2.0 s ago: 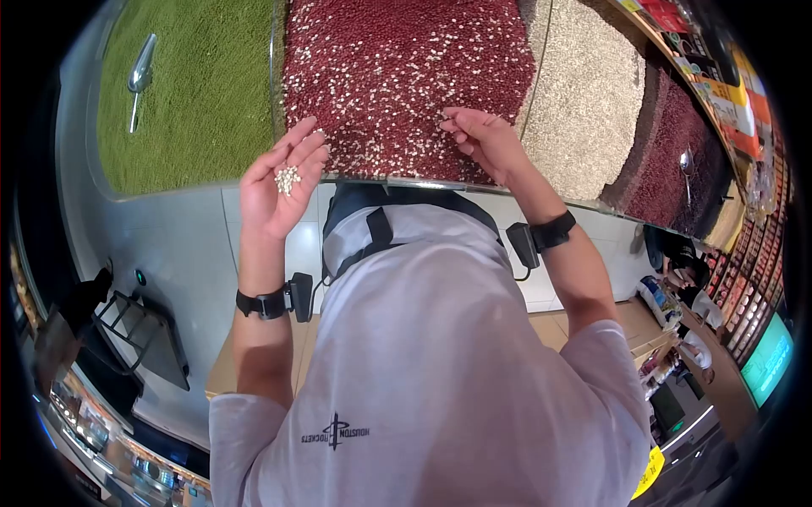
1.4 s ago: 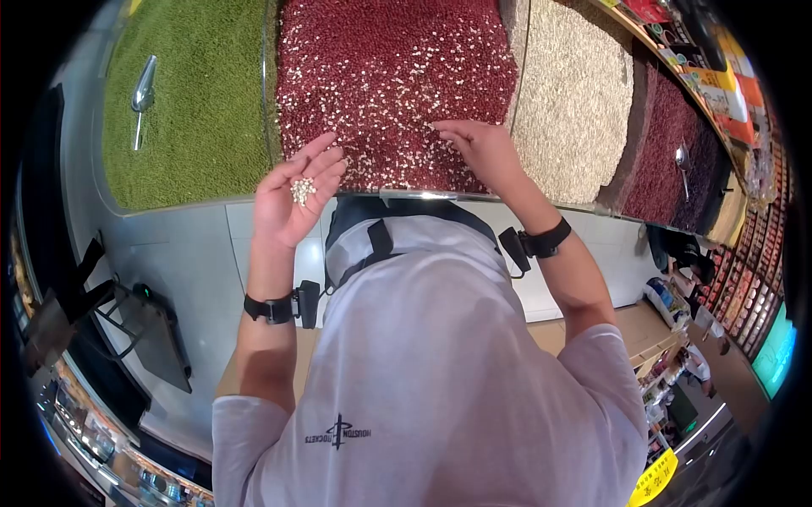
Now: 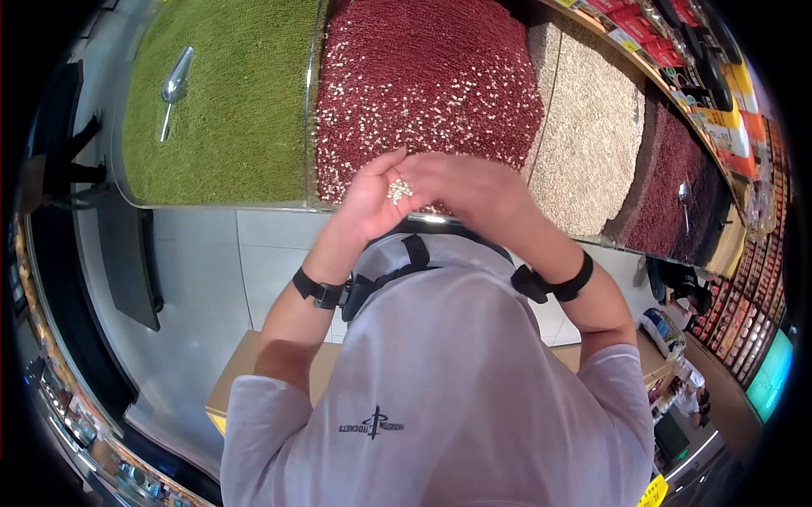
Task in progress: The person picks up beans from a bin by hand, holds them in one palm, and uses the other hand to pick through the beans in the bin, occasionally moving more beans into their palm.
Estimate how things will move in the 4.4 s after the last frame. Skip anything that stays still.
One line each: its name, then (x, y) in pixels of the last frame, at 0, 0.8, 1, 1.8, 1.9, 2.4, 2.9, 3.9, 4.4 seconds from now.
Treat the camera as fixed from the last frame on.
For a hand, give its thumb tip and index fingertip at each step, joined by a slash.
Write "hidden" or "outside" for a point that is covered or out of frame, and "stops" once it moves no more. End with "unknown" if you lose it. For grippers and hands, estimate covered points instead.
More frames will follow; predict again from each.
handful of white beans: (398, 190) (293, 210) (289, 211) (298, 210) (306, 211) (350, 205) (373, 196) (358, 193) (385, 204)
left hand: (402, 147)/(440, 153) (292, 185)/(319, 159) (287, 193)/(316, 160) (300, 188)/(331, 164) (309, 187)/(340, 167) (356, 182)/(385, 163) (379, 172)/(408, 155) (364, 169)/(393, 151) (397, 174)/(423, 164)
right hand: (440, 191)/(417, 175) (339, 118)/(338, 111) (323, 116)/(325, 105) (361, 104)/(357, 110) (384, 102)/(375, 110) (466, 100)/(441, 113) (488, 109)/(463, 111) (514, 115)/(497, 117) (524, 121)/(506, 129)

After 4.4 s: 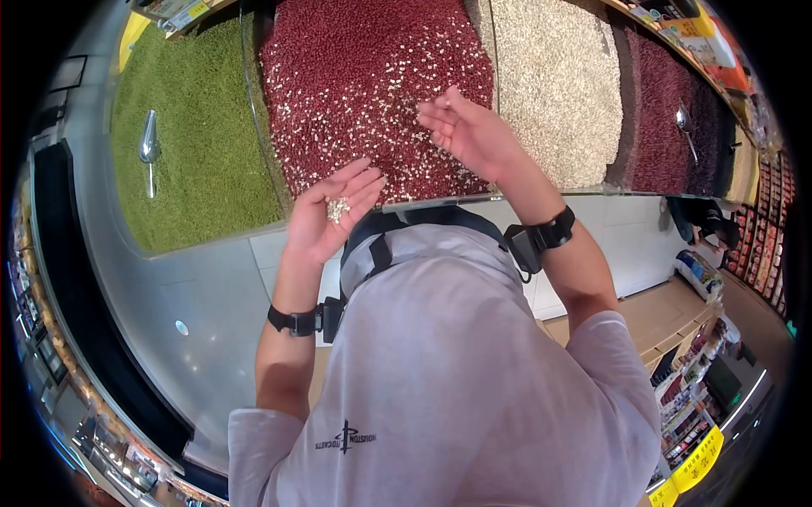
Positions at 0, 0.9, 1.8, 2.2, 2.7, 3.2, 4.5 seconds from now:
handful of white beans: (337, 209) (367, 208) (359, 214) (356, 216) (354, 218) (375, 199) (373, 188)
left hand: (339, 178)/(366, 159) (365, 172)/(392, 158) unknown
right hand: (455, 85)/(437, 99) (469, 177)/(471, 168) (466, 147)/(456, 144) (461, 140)/(450, 133) (451, 146)/(445, 124) (431, 129)/(428, 111) (401, 149)/(378, 128)

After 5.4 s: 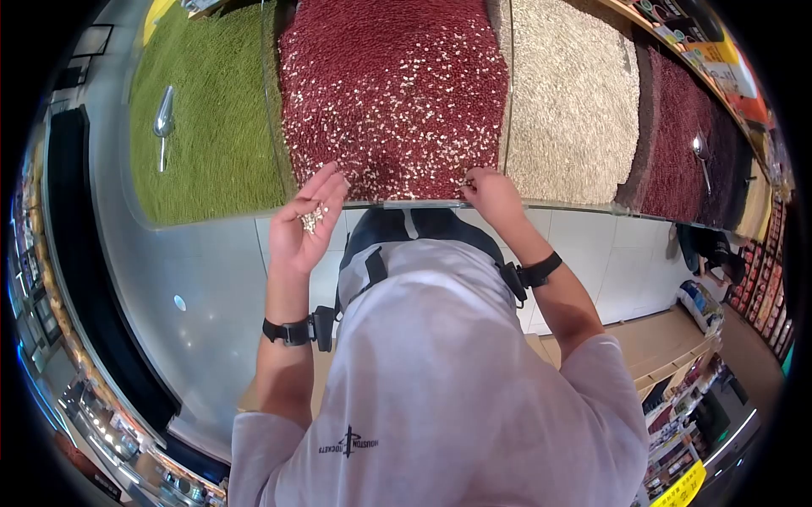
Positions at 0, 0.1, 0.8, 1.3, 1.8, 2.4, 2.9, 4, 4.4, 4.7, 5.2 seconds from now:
handful of white beans: (311, 218) (309, 216) (271, 184) (257, 180) (259, 176) (265, 168) (313, 160) (292, 181) (286, 191) stops
left hand: (308, 203)/(330, 163) (304, 198)/(329, 161) (271, 167)/(302, 138) (256, 161)/(288, 135) (258, 157)/(292, 133) (266, 145)/(303, 125) (318, 124)/(344, 130) (300, 156)/(331, 138) (292, 167)/(319, 148) stops
right hand: (468, 185)/(473, 179) (465, 185)/(473, 179) (451, 150)/(448, 147) (420, 120)/(408, 119) (410, 124)/(412, 125) (421, 117)/(408, 114) (382, 109)/(348, 114) (425, 118)/(431, 111) (414, 81)/(418, 74) (403, 80)/(409, 73) (404, 88)/(409, 83)

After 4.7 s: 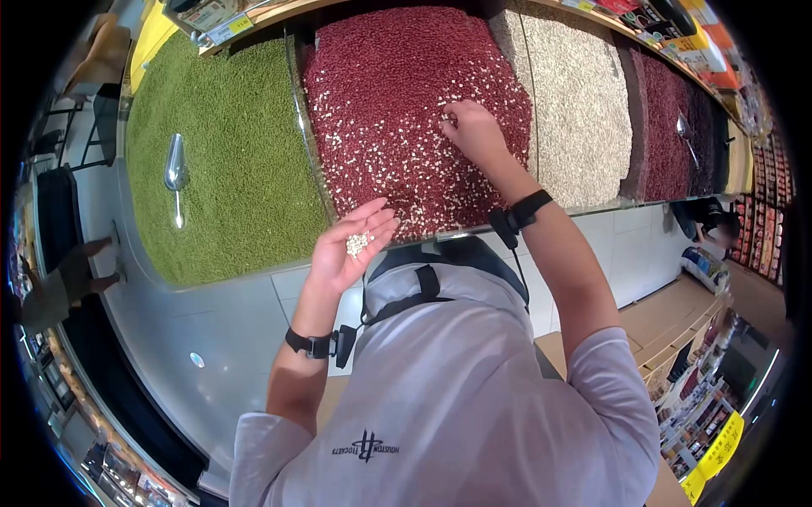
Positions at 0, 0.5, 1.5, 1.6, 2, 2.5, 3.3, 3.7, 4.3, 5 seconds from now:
handful of white beans: (358, 243) (360, 238) (398, 215) (391, 220) (368, 233) (351, 239) (355, 233) (351, 234) (343, 240) (345, 251)
left hand: (361, 219)/(381, 197) (366, 215)/(385, 196) (395, 172)/(429, 179) (391, 177)/(424, 183) (365, 196)/(396, 193) (344, 204)/(374, 198) (347, 192)/(374, 195) (344, 195)/(377, 197) (333, 202)/(367, 201) (337, 212)/(368, 215)
right hand: (446, 118)/(451, 110) (452, 126)/(454, 120) (448, 157)/(442, 139) (464, 134)/(464, 121) (419, 134)/(420, 125) (399, 133)/(400, 124) (371, 208)/(362, 197) (384, 138)/(385, 129) (365, 174)/(367, 163) (367, 176)/(372, 164)

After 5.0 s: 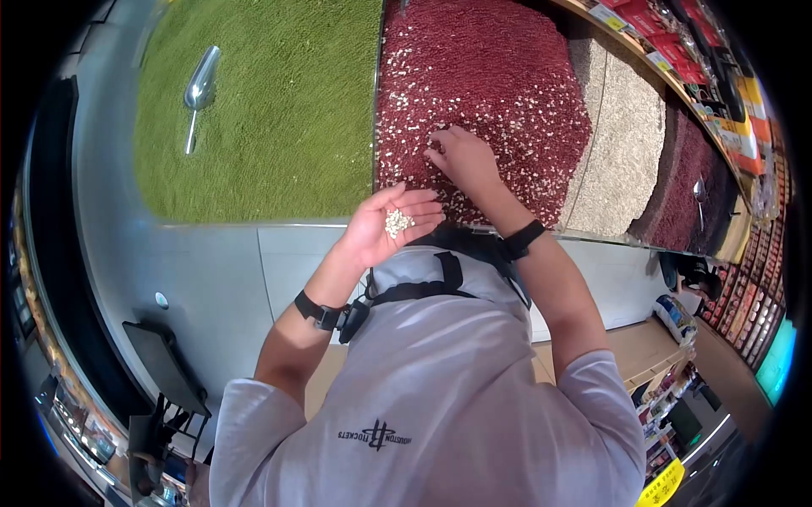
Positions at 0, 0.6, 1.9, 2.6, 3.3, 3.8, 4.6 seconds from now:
handful of white beans: (397, 223) (394, 224) (425, 210) (452, 201) (416, 205) (393, 217) (413, 237)
left hand: (400, 179)/(432, 192) (396, 181)/(429, 192) (432, 165)/(464, 183) (462, 157)/(494, 171) (425, 161)/(457, 175) (389, 175)/(419, 181) (393, 202)/(425, 197)
right hand: (431, 149)/(439, 139) (443, 155)/(444, 147) (494, 178)/(494, 167) (492, 210)/(487, 199) (520, 172)/(515, 154) (497, 210)/(491, 204) (500, 216)/(497, 219)

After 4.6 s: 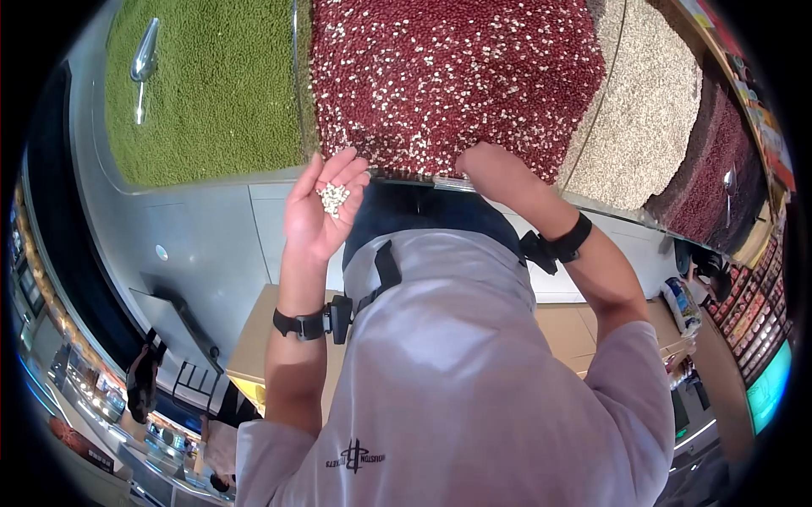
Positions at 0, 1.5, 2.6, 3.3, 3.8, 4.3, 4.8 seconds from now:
handful of white beans: (332, 198) (317, 206) (372, 196) (344, 177) (323, 179) (319, 179) (330, 176)
left hand: (311, 156)/(346, 147) (298, 158)/(340, 157) (370, 140)/(416, 153) (332, 120)/(374, 132) (311, 126)/(347, 131) (306, 124)/(345, 131) (317, 120)/(356, 126)
right hand: (473, 168)/(470, 171) (476, 176)/(468, 174) (469, 197)/(458, 178) (510, 121)/(514, 111) (505, 117)/(509, 106) (509, 117)/(512, 111) (521, 102)/(512, 93)

